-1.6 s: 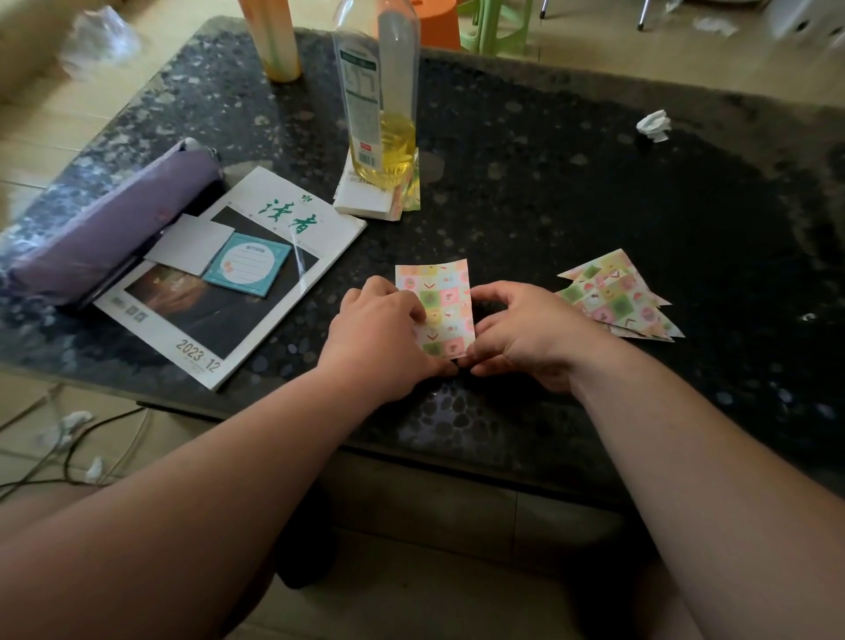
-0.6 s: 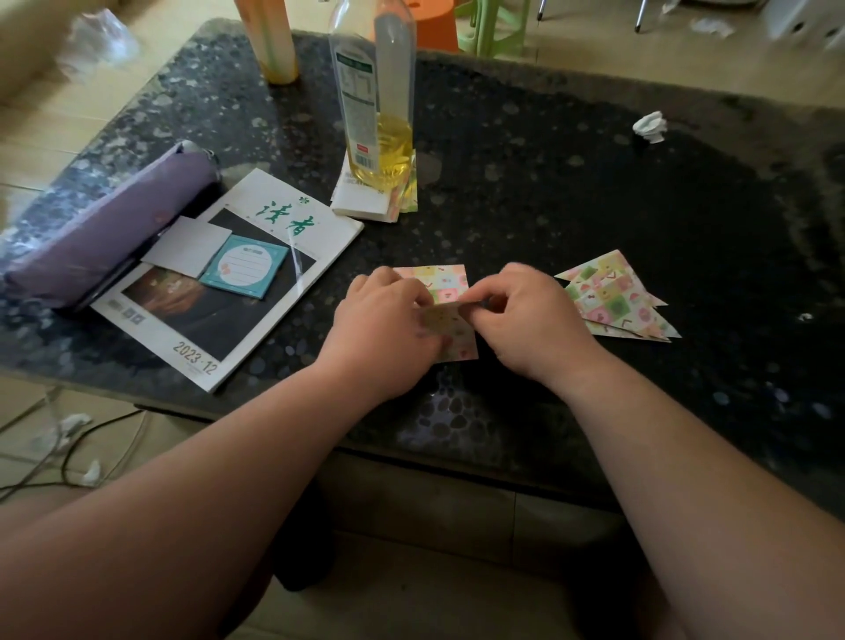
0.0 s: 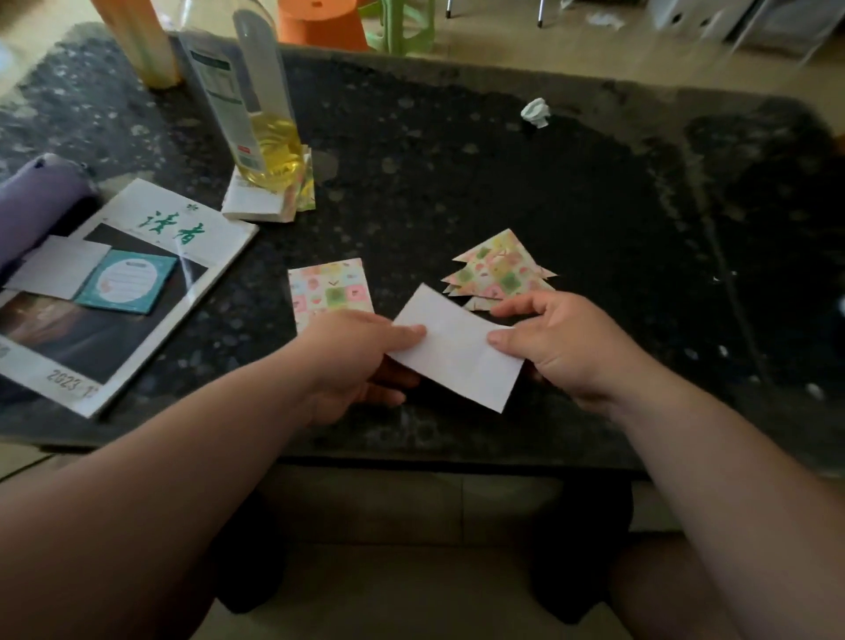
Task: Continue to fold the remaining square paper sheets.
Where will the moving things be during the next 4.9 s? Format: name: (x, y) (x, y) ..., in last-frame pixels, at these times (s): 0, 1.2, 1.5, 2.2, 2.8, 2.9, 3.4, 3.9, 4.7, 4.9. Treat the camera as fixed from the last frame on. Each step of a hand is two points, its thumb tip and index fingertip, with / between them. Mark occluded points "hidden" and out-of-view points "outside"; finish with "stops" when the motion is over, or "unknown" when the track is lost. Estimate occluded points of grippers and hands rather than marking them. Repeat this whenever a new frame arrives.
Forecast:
pastel patterned origami sheet with white back: (457, 347) (487, 368) (489, 373) (496, 358) (490, 364) stops
left hand: (427, 332)/(415, 341) (446, 359)/(440, 375) (461, 382)/(467, 374) (505, 439)/(492, 367) (519, 455)/(488, 360) (517, 457)/(486, 364) (517, 464)/(494, 363) (519, 475)/(492, 368) stops
right hand: (483, 332)/(487, 312) (482, 401)/(475, 398) (490, 383)/(488, 373) (497, 362)/(503, 374) (502, 362)/(507, 377) (505, 361)/(510, 379) (497, 348)/(504, 370) (499, 359)/(500, 375) (509, 343)/(505, 365) (506, 345)/(504, 362)

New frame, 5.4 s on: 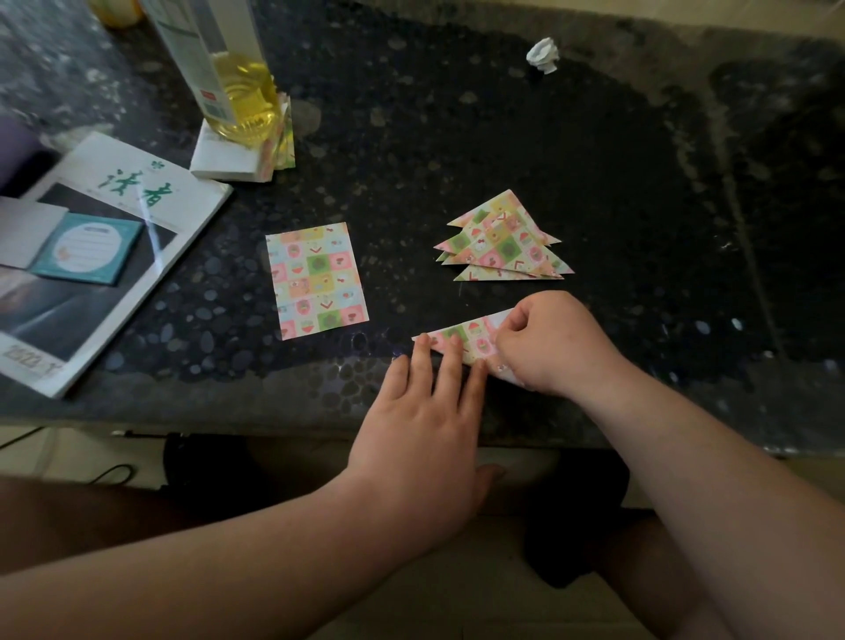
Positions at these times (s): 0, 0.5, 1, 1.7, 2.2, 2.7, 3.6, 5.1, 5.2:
left hand: (510, 453)/(487, 344) (526, 490)/(533, 367) (498, 472)/(459, 335) (532, 500)/(493, 370) (456, 357)/(440, 298) (422, 358)/(437, 320) (427, 335)/(417, 350) (419, 340)/(431, 325) (442, 401)/(453, 372)
right hand: (504, 320)/(500, 336) (506, 320)/(500, 334) (502, 330)/(503, 325) (504, 330)/(502, 330) (476, 339)/(491, 339) (485, 392)/(475, 389) (474, 334)/(494, 367) (494, 334)/(505, 360) (497, 337)/(509, 359)

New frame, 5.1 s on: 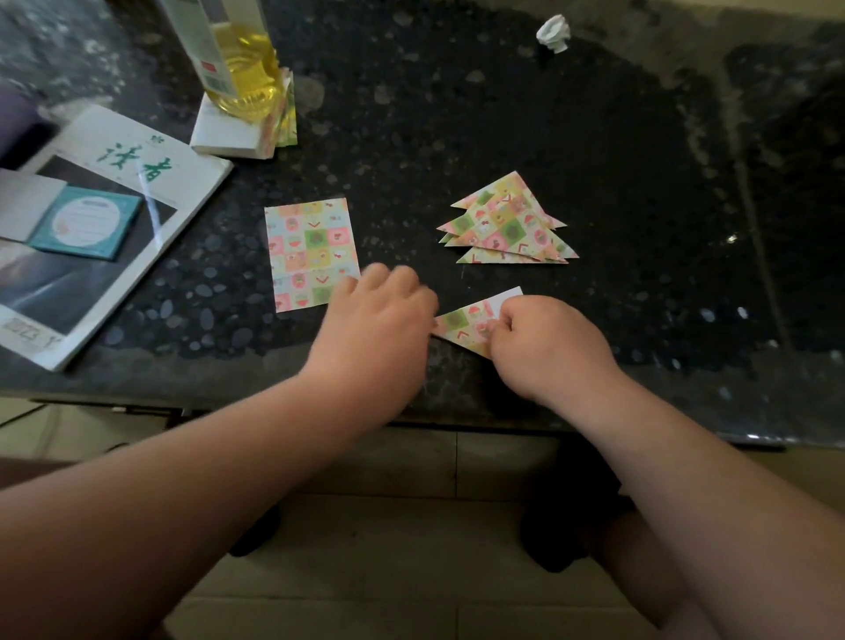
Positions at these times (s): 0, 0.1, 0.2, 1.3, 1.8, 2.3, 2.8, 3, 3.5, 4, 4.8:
left hand: (420, 321)/(432, 307) (442, 382)/(454, 354) (481, 428)/(471, 353) (517, 450)/(486, 331) (494, 456)/(443, 315) (474, 423)/(415, 305) (477, 458)/(506, 336) (489, 469)/(533, 348) (504, 472)/(489, 332) (481, 454)/(468, 318) (461, 325)/(450, 326)
right hand: (495, 317)/(507, 343) (499, 320)/(511, 341) (498, 318)/(509, 341) (502, 321)/(512, 342) (500, 326)/(510, 345) (497, 325)/(507, 344) (501, 327)/(505, 349) (527, 310)/(532, 328) (522, 339)/(528, 352) (485, 348)/(486, 348) (485, 356)/(485, 360)

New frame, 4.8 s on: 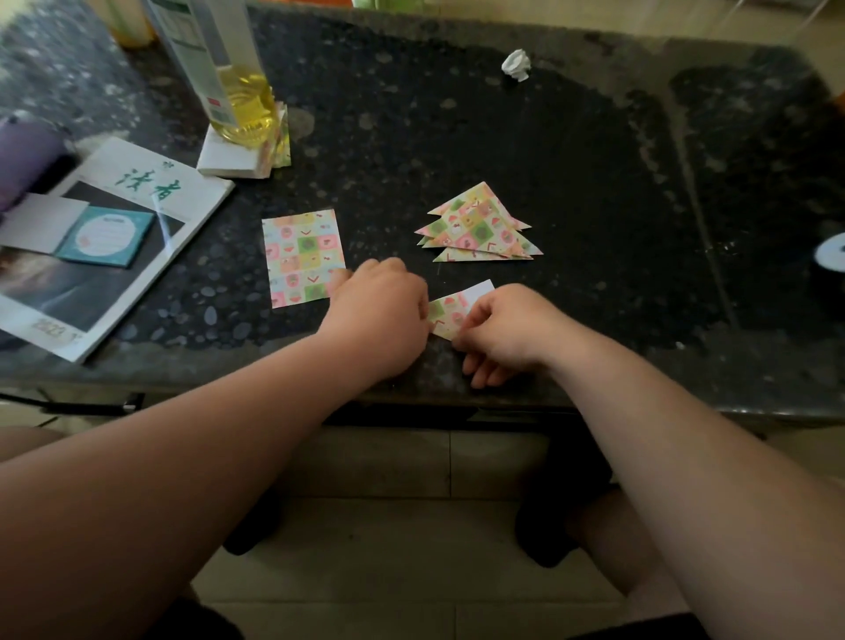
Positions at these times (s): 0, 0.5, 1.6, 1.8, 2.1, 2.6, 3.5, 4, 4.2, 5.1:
pastel patterned origami sheet with white back: (456, 315) (456, 314) (454, 317) (454, 314) (472, 324) (458, 317) stops
left hand: (435, 312)/(427, 315) (390, 309)/(364, 311) (464, 356)/(455, 345) (441, 345)/(445, 352) (429, 340)/(444, 332) (429, 356)/(438, 347) (440, 384)/(446, 330) (431, 407)/(433, 331) stops
right hand: (459, 340)/(459, 344) (458, 340)/(460, 340) (482, 324)/(495, 295) (502, 315)/(497, 270) (469, 367)/(464, 347) (456, 366)/(456, 356) (458, 330)/(472, 351) (461, 336)/(467, 349) (463, 334)/(466, 349) (464, 330)/(469, 348)

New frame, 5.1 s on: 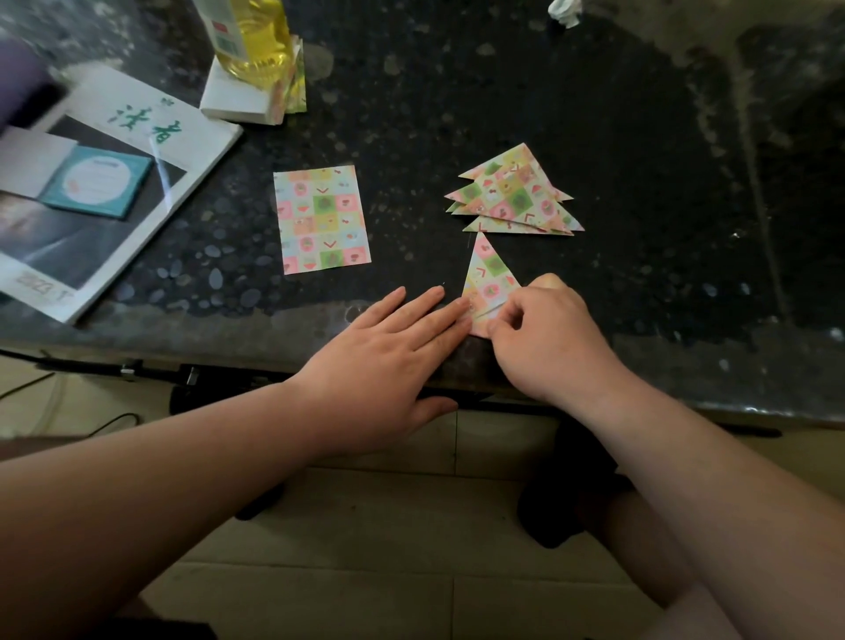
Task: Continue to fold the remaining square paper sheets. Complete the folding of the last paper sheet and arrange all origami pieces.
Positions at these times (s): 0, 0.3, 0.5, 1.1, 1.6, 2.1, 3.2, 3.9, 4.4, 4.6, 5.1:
left hand: (459, 395)/(466, 311) (462, 395)/(463, 313) (464, 393)/(465, 313) (484, 362)/(485, 298) (465, 306)/(496, 283) (463, 306)/(497, 283) (470, 307)/(498, 292) stops
right hand: (494, 311)/(499, 330) (496, 308)/(500, 331) (497, 313)/(500, 335) (496, 311)/(500, 334) (493, 310)/(500, 331) (494, 308)/(502, 330) (494, 307)/(501, 326) (478, 318)/(495, 337) (485, 313)/(495, 332) stops

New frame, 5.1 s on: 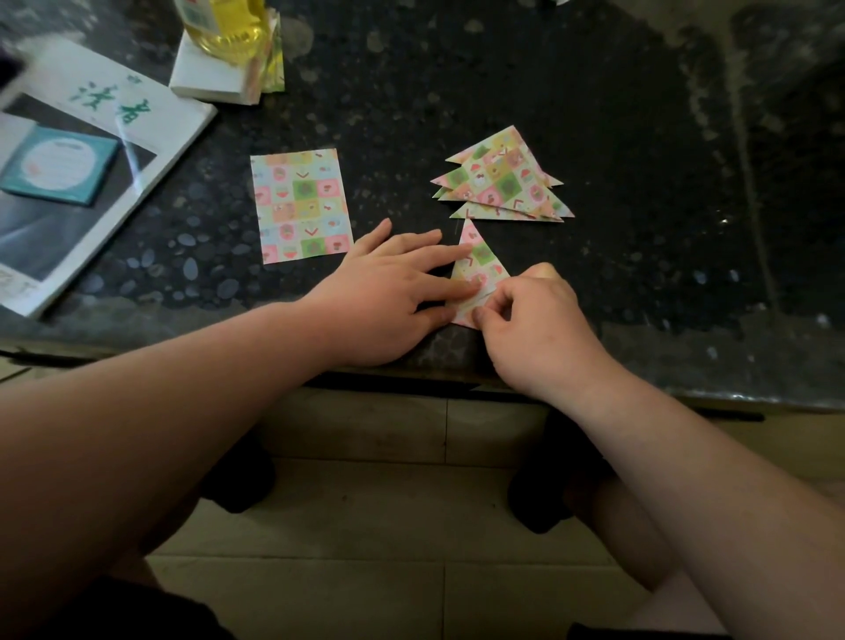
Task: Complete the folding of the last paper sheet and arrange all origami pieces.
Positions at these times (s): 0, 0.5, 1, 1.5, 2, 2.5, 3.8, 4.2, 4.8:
pastel patterned origami sheet with white back: (478, 280) (478, 280) (480, 282) (480, 282) (482, 284) (479, 279) (453, 312) (448, 309) (448, 301)
left hand: (460, 299)/(485, 281) (471, 305)/(478, 299) (487, 308)/(480, 298) (473, 303)/(485, 296) (474, 305)/(486, 294) (450, 304)/(472, 263) (412, 309)/(412, 303) (411, 339)/(419, 330) (411, 321)/(421, 315)
right hand: (476, 299)/(483, 317) (472, 302)/(483, 316) (487, 311)/(493, 309) (471, 320)/(495, 335) (487, 328)/(501, 341) (485, 291)/(515, 246) (455, 362)/(444, 310) (447, 340)/(440, 328) (436, 342)/(411, 320)

